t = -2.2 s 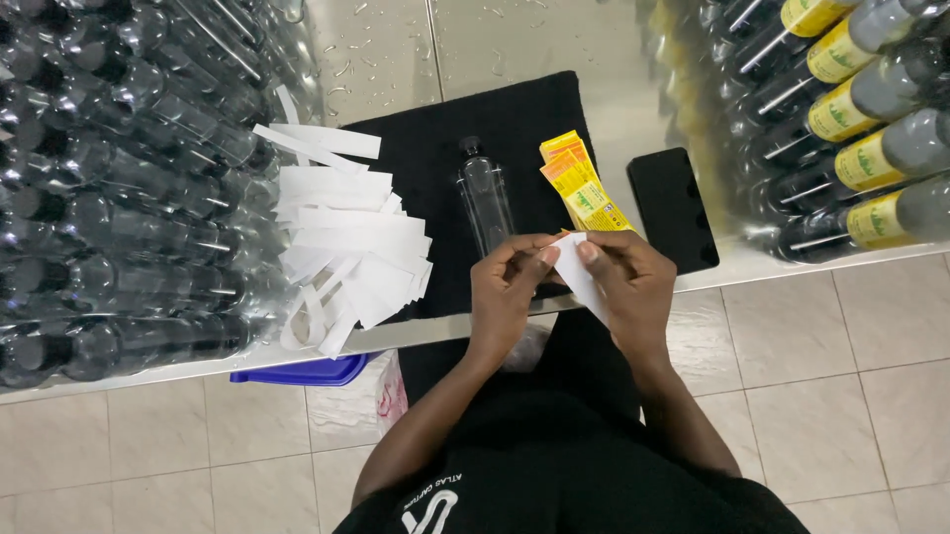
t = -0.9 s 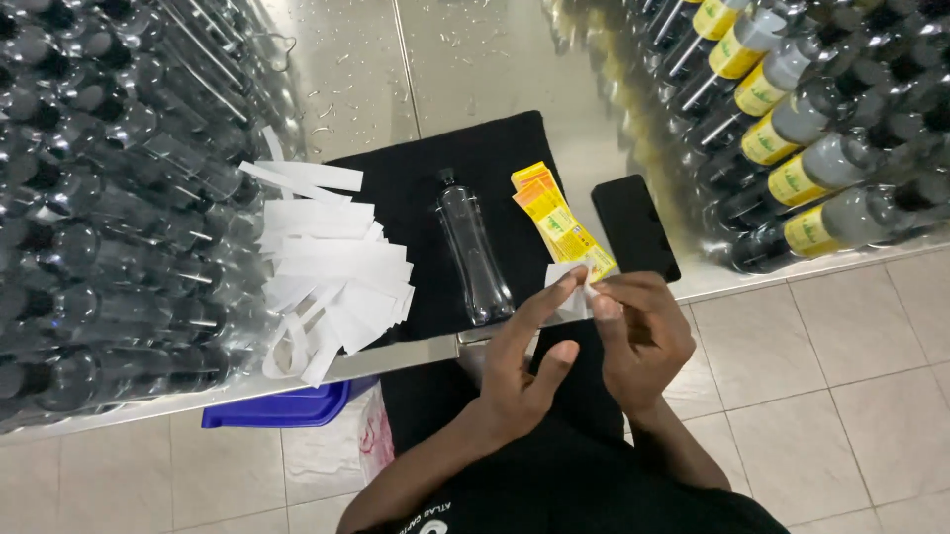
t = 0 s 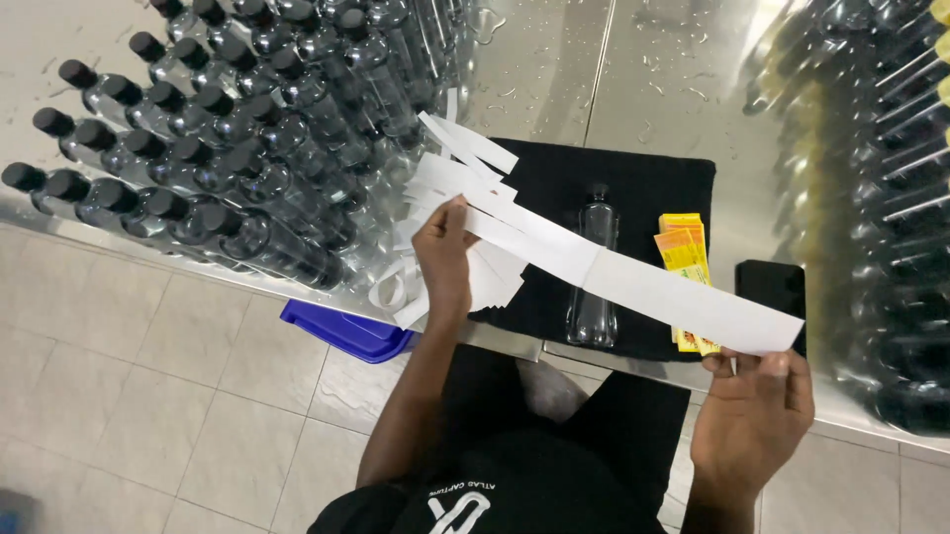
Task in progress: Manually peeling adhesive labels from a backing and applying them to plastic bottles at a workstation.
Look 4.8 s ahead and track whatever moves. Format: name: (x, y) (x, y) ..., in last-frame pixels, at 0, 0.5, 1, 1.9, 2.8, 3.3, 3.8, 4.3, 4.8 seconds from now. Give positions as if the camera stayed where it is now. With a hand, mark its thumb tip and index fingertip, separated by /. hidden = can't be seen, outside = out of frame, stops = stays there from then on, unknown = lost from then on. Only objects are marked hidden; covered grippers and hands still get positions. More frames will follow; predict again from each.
clear plastic bottle with black cap: (595, 267) (595, 267) (595, 267) (595, 267) (595, 267) (595, 267) (595, 267) (611, 252) (670, 307)
yellow and orange adhesive label: (695, 307) (717, 272) (591, 279) (608, 284) (609, 256) (607, 257) (606, 253) (608, 263) (661, 320)
white label backing paper: (527, 237) (473, 233) stops
left hand: (460, 202)/(475, 217) (520, 231)/(537, 228) (574, 270)/(579, 257) (569, 284)/(565, 282) (569, 241)/(572, 226) (568, 240)/(572, 227) (576, 241)/(573, 230) (590, 241)/(586, 236) (637, 303)/(641, 285)
right hand: (775, 354)/(775, 338) (725, 329)/(720, 318) (660, 353)/(620, 346) (642, 275)/(647, 280) (639, 258)/(645, 260) (637, 257)/(644, 261) (620, 247)/(629, 257) (633, 265)/(639, 259) (607, 360)/(628, 326)

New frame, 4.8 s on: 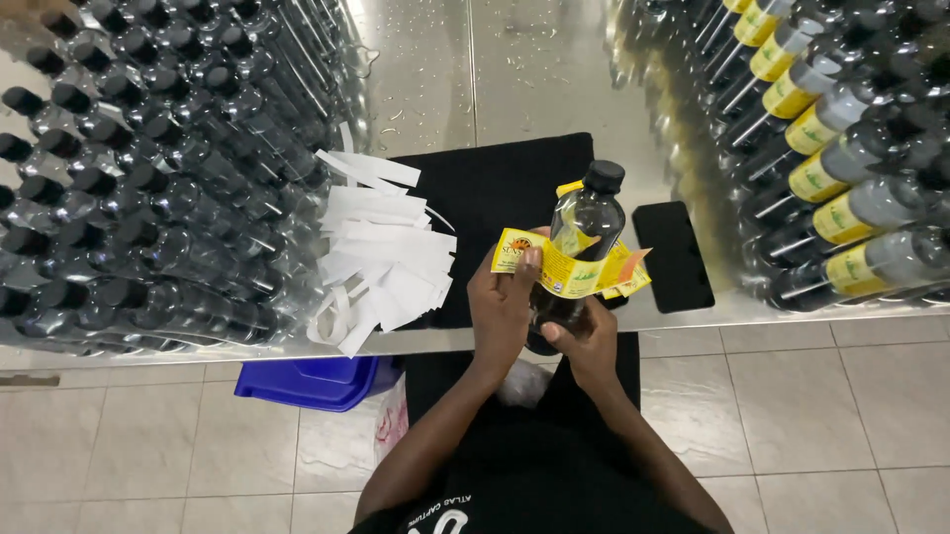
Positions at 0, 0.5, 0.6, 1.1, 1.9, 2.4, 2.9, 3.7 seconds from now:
clear plastic bottle with black cap: (576, 260) (608, 254) (603, 261) (536, 294) (520, 293) (505, 309) (511, 299) (525, 289)
yellow and orange adhesive label: (572, 273) (604, 279) (600, 281) (548, 335) (530, 302) (520, 328) (524, 324) (522, 304)
left hand: (537, 258)/(541, 245) (572, 299)/(568, 273) (560, 291)/(560, 267) (485, 289)/(505, 262) (555, 298)/(493, 206) (527, 313)/(488, 236) (538, 306)/(506, 231) (570, 312)/(529, 244)
right hand: (541, 324)/(554, 291) (559, 316)/(579, 295) (555, 320)/(578, 299) (535, 332)/(574, 281) (552, 359)/(538, 340) (532, 380)/(537, 316) (531, 366)/(551, 304) (540, 348)/(568, 293)

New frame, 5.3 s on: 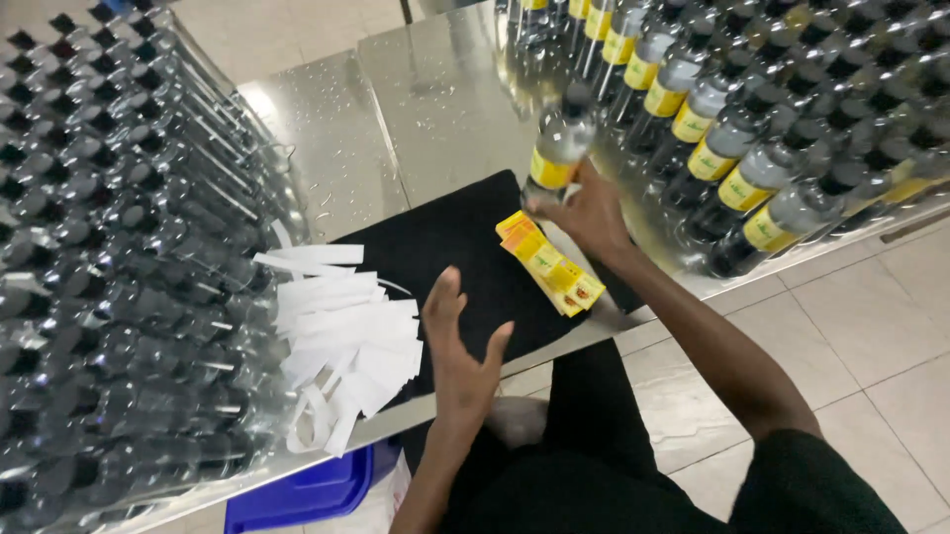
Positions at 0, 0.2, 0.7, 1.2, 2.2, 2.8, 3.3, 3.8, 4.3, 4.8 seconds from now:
clear plastic bottle with black cap: (557, 153) (568, 76) (551, 20) hidden hidden hidden hidden hidden hidden hidden
yellow and orange adhesive label: (551, 169) (566, 84) (549, 13) hidden hidden hidden hidden hidden hidden hidden
clear plastic bottle with black cap: hidden hidden hidden (173, 254) (424, 278) (475, 293) (461, 286) stops
yellow and orange adhesive label: (552, 267) (552, 267) (552, 267) (552, 267) (544, 269) (545, 280) (524, 286) (523, 307) (518, 338) (556, 310)
white label backing paper: hidden hidden hidden hidden hidden (543, 282) (527, 287) (533, 315) (474, 298) (563, 361)
left hand: (507, 325)/(456, 275) (429, 362)/(400, 344) (413, 360)/(405, 358) (266, 295)/(204, 288) (417, 254)/(344, 227) (483, 263)/(434, 236) (497, 292)/(491, 277) (510, 317)/(506, 307) (427, 289)/(425, 280) (520, 316)/(507, 298)
right hand: (534, 209)/(563, 172) (543, 112)/(574, 76) (528, 59)/(565, 27) (501, 83)/(520, 101) (568, 291)/(564, 281) (559, 280)/(564, 270) (528, 300)/(536, 271) (523, 312)/(526, 298) (571, 352)/(569, 350) (575, 299)/(573, 296)

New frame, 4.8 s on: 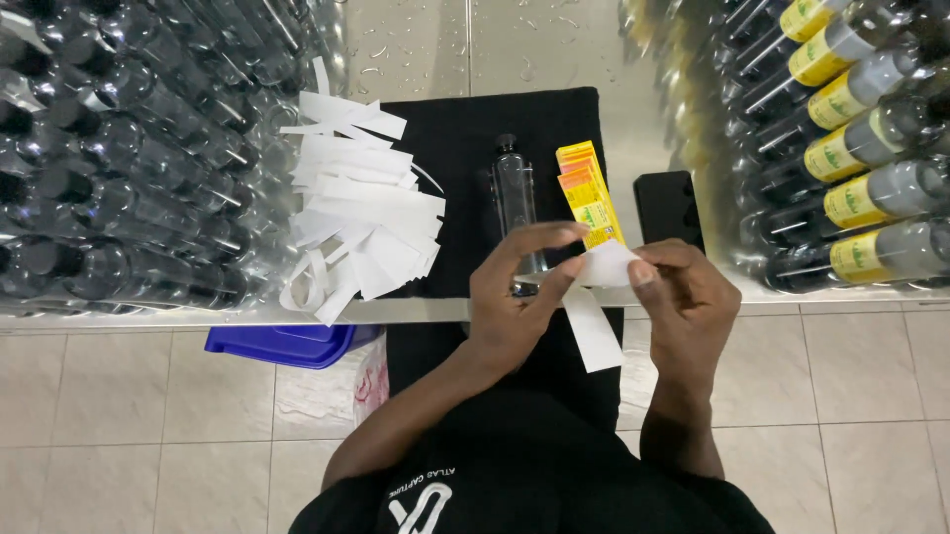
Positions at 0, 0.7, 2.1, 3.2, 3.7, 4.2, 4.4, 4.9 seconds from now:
yellow and orange adhesive label: (607, 266) (603, 290) (499, 233) (469, 204) (504, 199) (517, 156) stops
white label backing paper: (592, 319) (588, 302) (370, 195) stops
left hand: (580, 263)/(573, 238) (594, 288)/(612, 264) (483, 215)/(483, 200) (442, 213)/(429, 194) (487, 219)/(480, 215) (501, 199)/(492, 186) stops
right hand: (640, 263)/(634, 259) (602, 301)/(599, 293) (560, 279)/(541, 271) (498, 246)/(537, 199) (533, 205)/(544, 212) (550, 188)/(560, 188) stops

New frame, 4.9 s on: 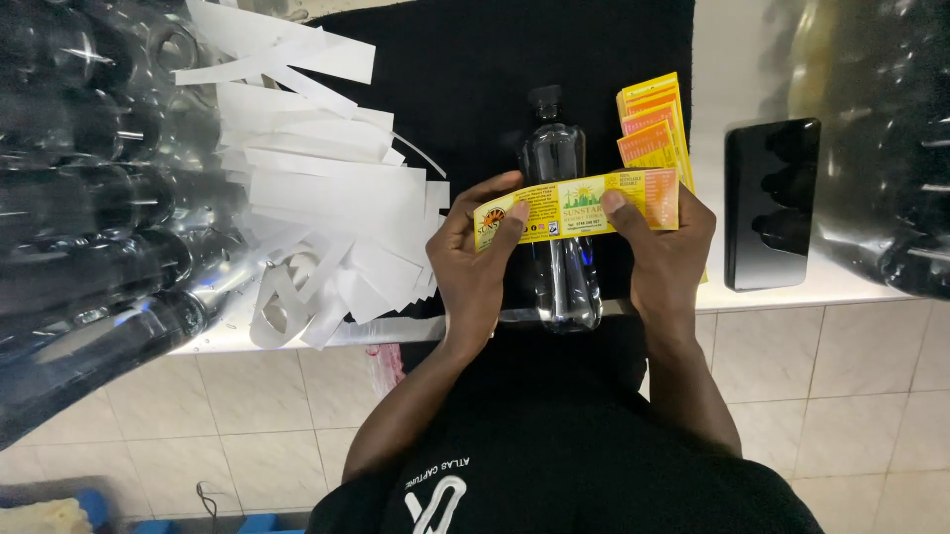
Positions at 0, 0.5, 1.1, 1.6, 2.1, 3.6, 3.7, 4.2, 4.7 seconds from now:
clear plastic bottle with black cap: (561, 214) (561, 214) (561, 214) (561, 214) (561, 214) (635, 280) (623, 299) (590, 340) (573, 307)
yellow and orange adhesive label: (576, 206) (575, 205) (573, 203) (571, 203) (561, 201) (647, 349) (653, 370) (628, 438) (613, 380)
left hand: (527, 213)/(514, 188) (528, 210)/(518, 188) (526, 207)/(516, 191) (524, 207)/(515, 192) (528, 202)/(516, 198) (631, 400)/(622, 380) (613, 406)/(606, 368) (538, 455)/(616, 353) (584, 451)/(536, 253)
right hand: (604, 187)/(617, 188) (606, 186)/(618, 188) (605, 188)/(618, 189) (600, 189)/(616, 194) (582, 190)/(600, 188) (574, 325)/(625, 285) (575, 328)/(634, 288) (598, 359)/(663, 328) (565, 370)/(614, 318)

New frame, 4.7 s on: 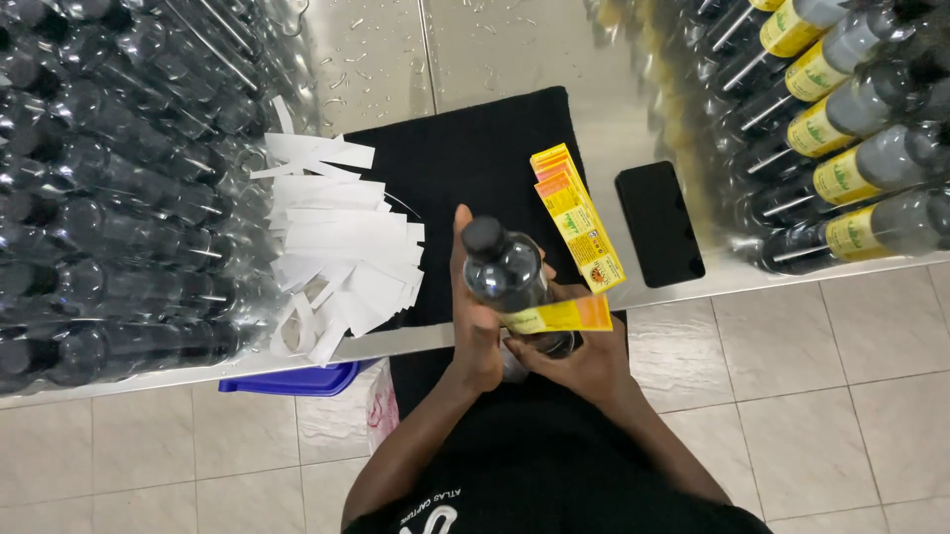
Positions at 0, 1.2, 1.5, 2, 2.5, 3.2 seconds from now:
clear plastic bottle with black cap: (515, 288) (522, 271) (528, 268) (525, 267) (516, 274) (524, 273)
yellow and orange adhesive label: (539, 316) (536, 297) (532, 291) (527, 290) (518, 288) (531, 290)
left hand: (496, 314)/(463, 213) (561, 284)/(530, 220) (581, 311)/(543, 232) (585, 304)/(542, 229) (567, 292)/(521, 233) (597, 329)/(539, 255)
right hand: (516, 340)/(546, 292) (524, 336)/(550, 292) (530, 329)/(560, 279) (538, 320)/(574, 279) (534, 317)/(572, 281) (549, 311)/(574, 280)

